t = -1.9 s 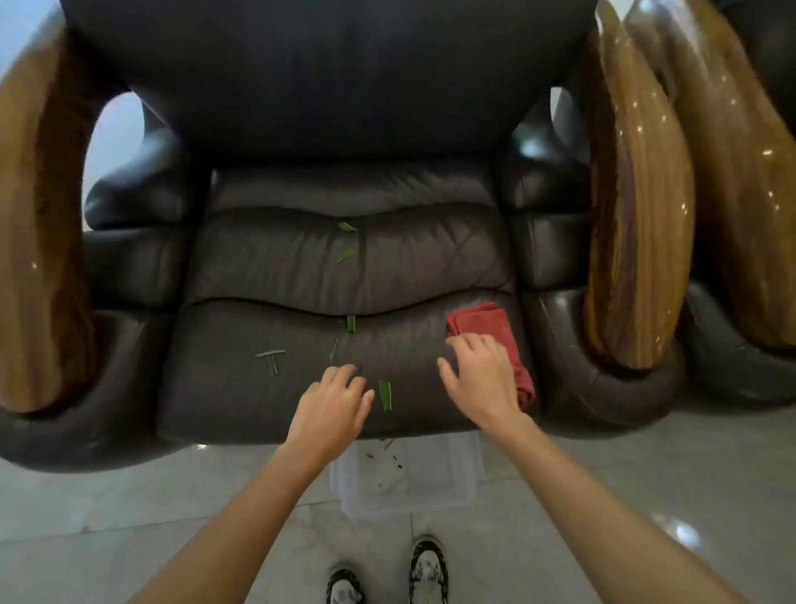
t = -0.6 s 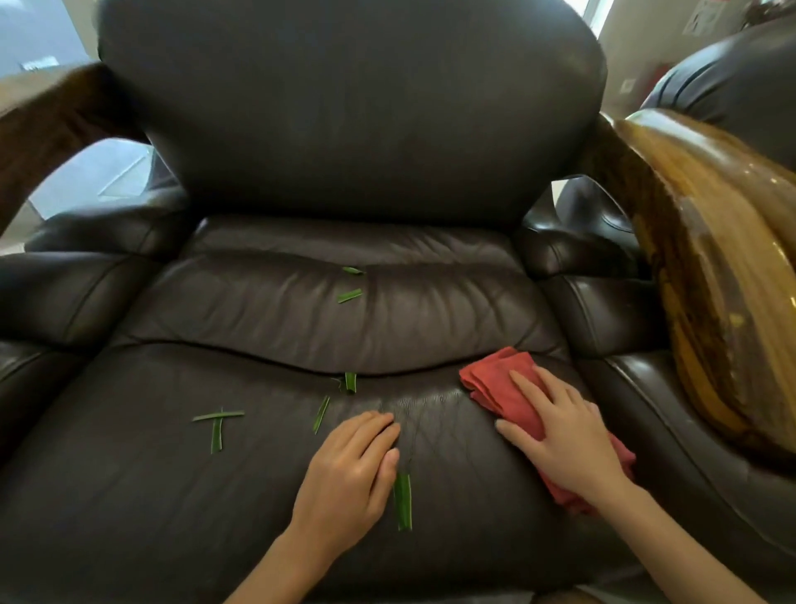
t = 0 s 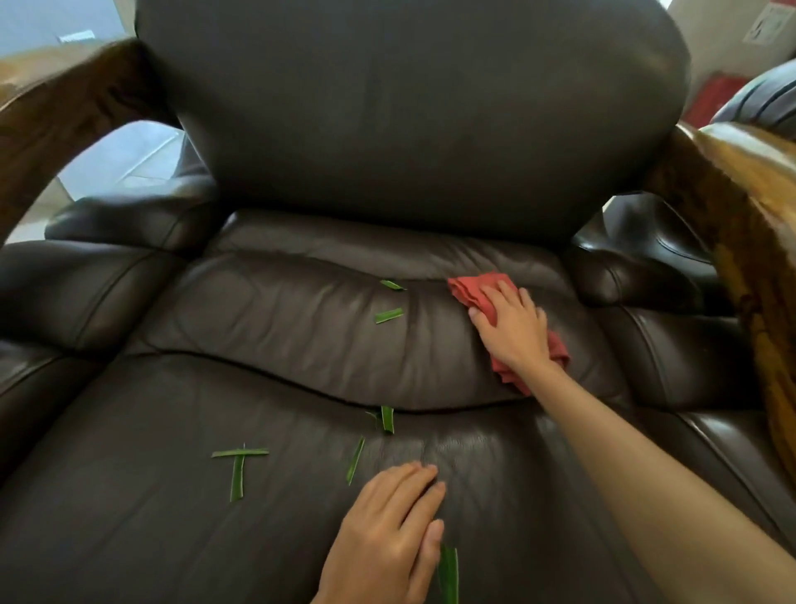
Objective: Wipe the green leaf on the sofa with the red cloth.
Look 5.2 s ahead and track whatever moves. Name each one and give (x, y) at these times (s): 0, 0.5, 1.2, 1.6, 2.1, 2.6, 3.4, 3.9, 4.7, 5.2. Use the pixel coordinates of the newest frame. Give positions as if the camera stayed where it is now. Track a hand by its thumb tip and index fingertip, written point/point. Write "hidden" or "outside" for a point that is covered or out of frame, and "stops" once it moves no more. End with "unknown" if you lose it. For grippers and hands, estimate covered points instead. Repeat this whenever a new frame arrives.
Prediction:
red cloth: (504, 326) (400, 300) (379, 381) (382, 365) (364, 396) (358, 477) (272, 442) (412, 498) (434, 503) (265, 456)
narrow green leaf piece: (238, 478) (238, 478) (238, 478) (238, 478) (238, 478) (238, 478) (238, 478) (238, 478) (238, 478) (313, 500)
short green leaf piece: (387, 420) (387, 420) (387, 420) (387, 420) (359, 421) hidden hidden hidden hidden (453, 482)
left hand: (442, 512)/(447, 487) (438, 506)/(449, 504) (385, 426)/(396, 428) (361, 361)/(363, 318) (330, 388)/(341, 363) (342, 468)/(348, 428) (247, 452)/(255, 381) (405, 509)/(402, 432) (398, 477)/(383, 456) (199, 448)/(200, 419)
right hand: (478, 307)/(488, 286) (373, 284)/(365, 274) (393, 428)/(380, 368) (393, 381)/(377, 340) (363, 406)/(349, 384) (373, 474)/(356, 454) (264, 399)/(263, 407) (410, 450)/(410, 450) (462, 450)/(476, 414) (287, 372)/(307, 327)

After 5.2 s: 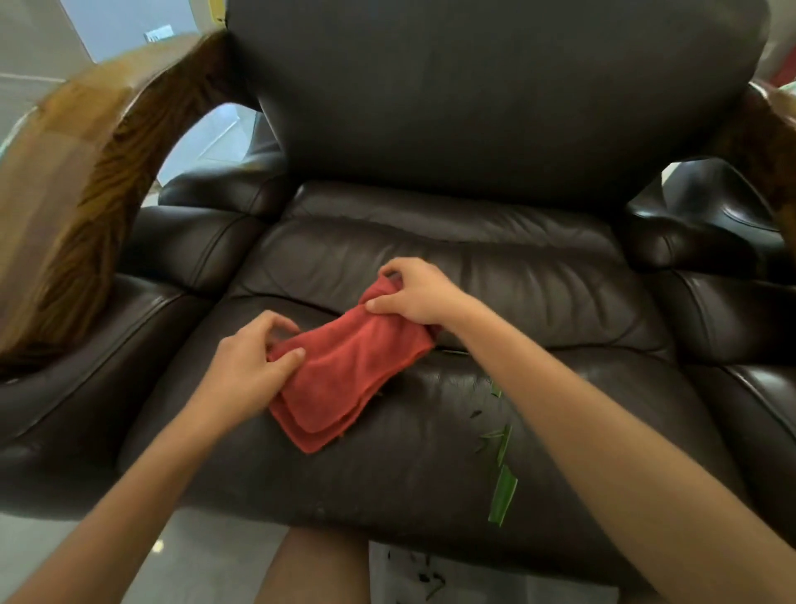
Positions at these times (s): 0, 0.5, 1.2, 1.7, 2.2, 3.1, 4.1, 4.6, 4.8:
red cloth: (348, 367) (411, 394) (450, 338) (461, 359) (489, 413) (435, 343) (429, 366) (443, 344) (452, 348)
narrow green leaf piece: (403, 403) (439, 420) (481, 446) stops
left hand: (300, 357)/(299, 336) (434, 444)/(413, 362) (390, 370)/(421, 329) (449, 351)/(454, 343) (468, 443)/(457, 381) (444, 348)/(435, 319) (363, 324)/(382, 318) (371, 328)/(385, 329) (371, 332)/(384, 335)
right hand: (363, 305)/(377, 273) (405, 355)/(404, 338) (471, 289)/(465, 283) (490, 340)/(480, 338) (501, 355)/(497, 357) (457, 311)/(454, 311) (459, 356)/(432, 333) (468, 347)/(432, 332) (480, 345)/(440, 342)

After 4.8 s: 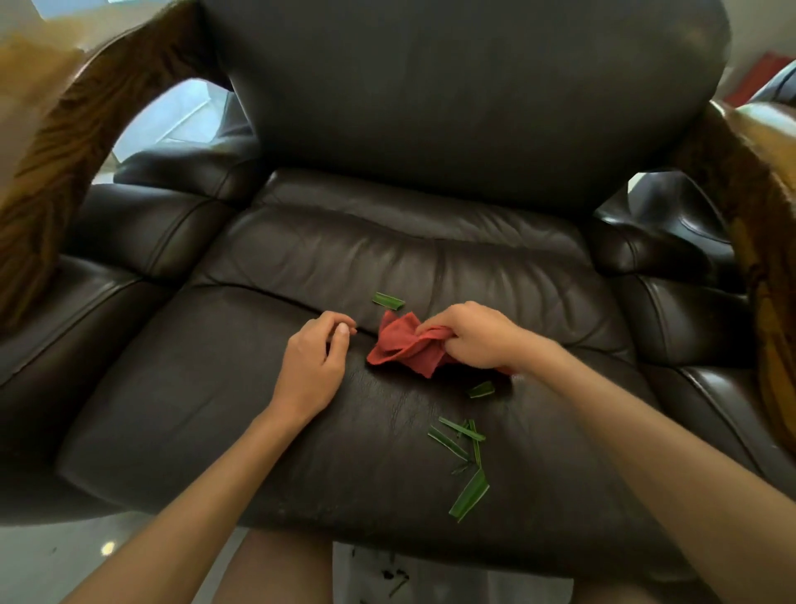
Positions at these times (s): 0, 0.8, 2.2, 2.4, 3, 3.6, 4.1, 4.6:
red cloth: (423, 345) (407, 323) (482, 331) (504, 295) (508, 331) (495, 289) (436, 326) (436, 344)
small striped green leaf piece: (388, 301) (388, 301) (388, 301) (388, 301) (405, 313) (396, 318) hidden hidden
left hand: (340, 327)/(354, 330) (340, 320)/(352, 333) (329, 322)/(327, 347) (347, 327)/(349, 333) (397, 320)/(394, 317) (360, 299)/(372, 301) (318, 282)/(337, 282) (347, 286)/(373, 305)
right hand: (451, 342)/(411, 339) (428, 327)/(389, 318) (515, 314)/(472, 309) (526, 290)/(501, 275) (523, 336)/(517, 321) (517, 294)/(507, 275) (431, 310)/(413, 316) (458, 339)/(429, 344)

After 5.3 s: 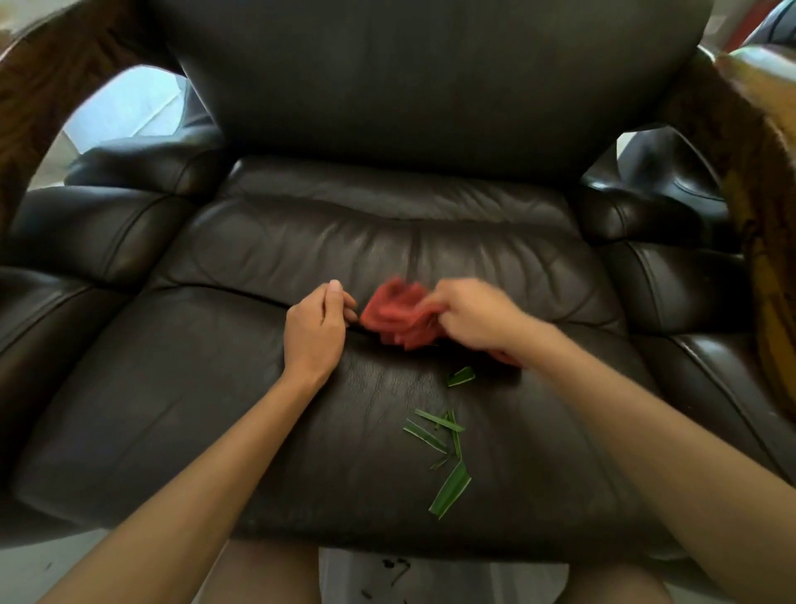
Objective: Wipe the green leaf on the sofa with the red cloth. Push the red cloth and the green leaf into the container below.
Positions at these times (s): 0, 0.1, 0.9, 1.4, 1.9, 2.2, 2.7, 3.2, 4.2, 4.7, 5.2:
red cloth: (417, 316) (425, 340) (489, 294) (456, 299) (440, 402) (431, 397) (430, 396) (449, 401) (478, 468) (475, 492) (479, 524)
large wide green leaf piece: (450, 489) (450, 489) (450, 489) (450, 489) (450, 489) (450, 489) (450, 489) (450, 489) (451, 556) outside outside
thin green leaf strip: (439, 420) (439, 420) (439, 420) (439, 420) (455, 459) (452, 456) (452, 456) (452, 456) hidden hidden hidden
narrow green leaf piece: (424, 436) (424, 436) (424, 436) (424, 436) (437, 476) (437, 474) (437, 474) (437, 474) hidden hidden hidden
slender green leaf blade: (456, 440) (456, 440) (456, 440) (456, 440) (466, 464) (467, 462) (467, 462) (467, 462) hidden hidden hidden
small striped green leaf piece: hidden hidden (420, 339) (428, 374) (433, 438) (431, 440) (431, 440) (431, 440) hidden hidden hidden
left hand: (332, 279)/(354, 306) (338, 285)/(357, 307) (403, 337)/(414, 327) (351, 325)/(378, 309) (401, 387)/(413, 359) (411, 397)/(412, 351) (413, 395)/(416, 348) (422, 399)/(446, 339) (444, 473)/(441, 413) (444, 504)/(446, 436) (446, 530)/(454, 468)
right hand: (442, 313)/(407, 315) (449, 331)/(425, 352) (510, 293)/(495, 284) (472, 301)/(453, 288) (436, 396)/(411, 365) (430, 401)/(423, 360) (444, 387)/(424, 359) (435, 397)/(419, 356) (451, 482)/(441, 429) (455, 517)/(448, 455) (450, 581)/(456, 483)

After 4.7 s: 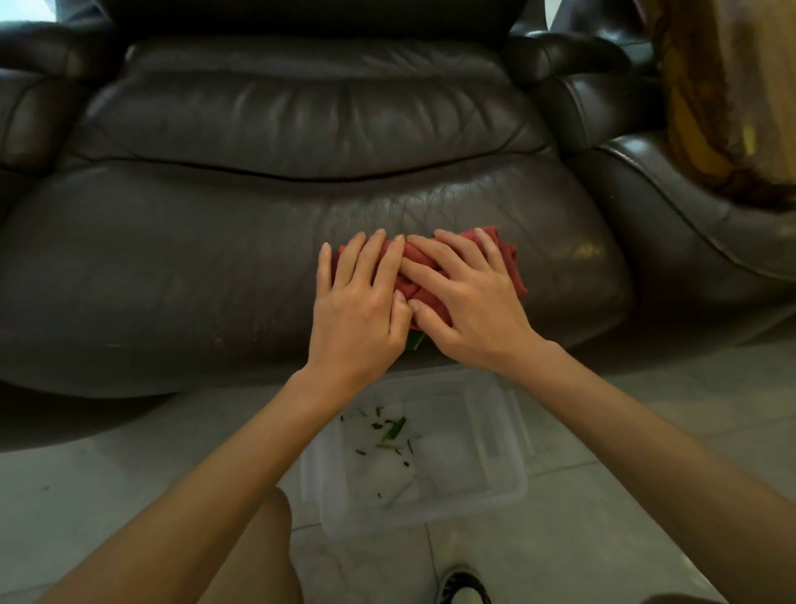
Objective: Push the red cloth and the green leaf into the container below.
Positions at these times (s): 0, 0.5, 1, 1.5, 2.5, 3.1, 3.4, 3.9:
red cloth: (425, 276) (434, 306) (433, 332) (434, 383) (431, 427) (435, 459) (421, 451) (414, 442)
left hand: (398, 289)/(393, 238) (404, 315)/(403, 262) (427, 370)/(410, 286) (413, 383)/(419, 340) (412, 447)/(416, 407) (396, 416)/(395, 434) (377, 420)/(382, 436) (361, 449)/(365, 454)
right hand: (409, 297)/(396, 251) (414, 360)/(408, 277) (420, 348)/(414, 300) (429, 385)/(421, 350) (455, 429)/(439, 402) (435, 442)/(433, 436) (444, 444)/(440, 426) (445, 430)/(445, 407)

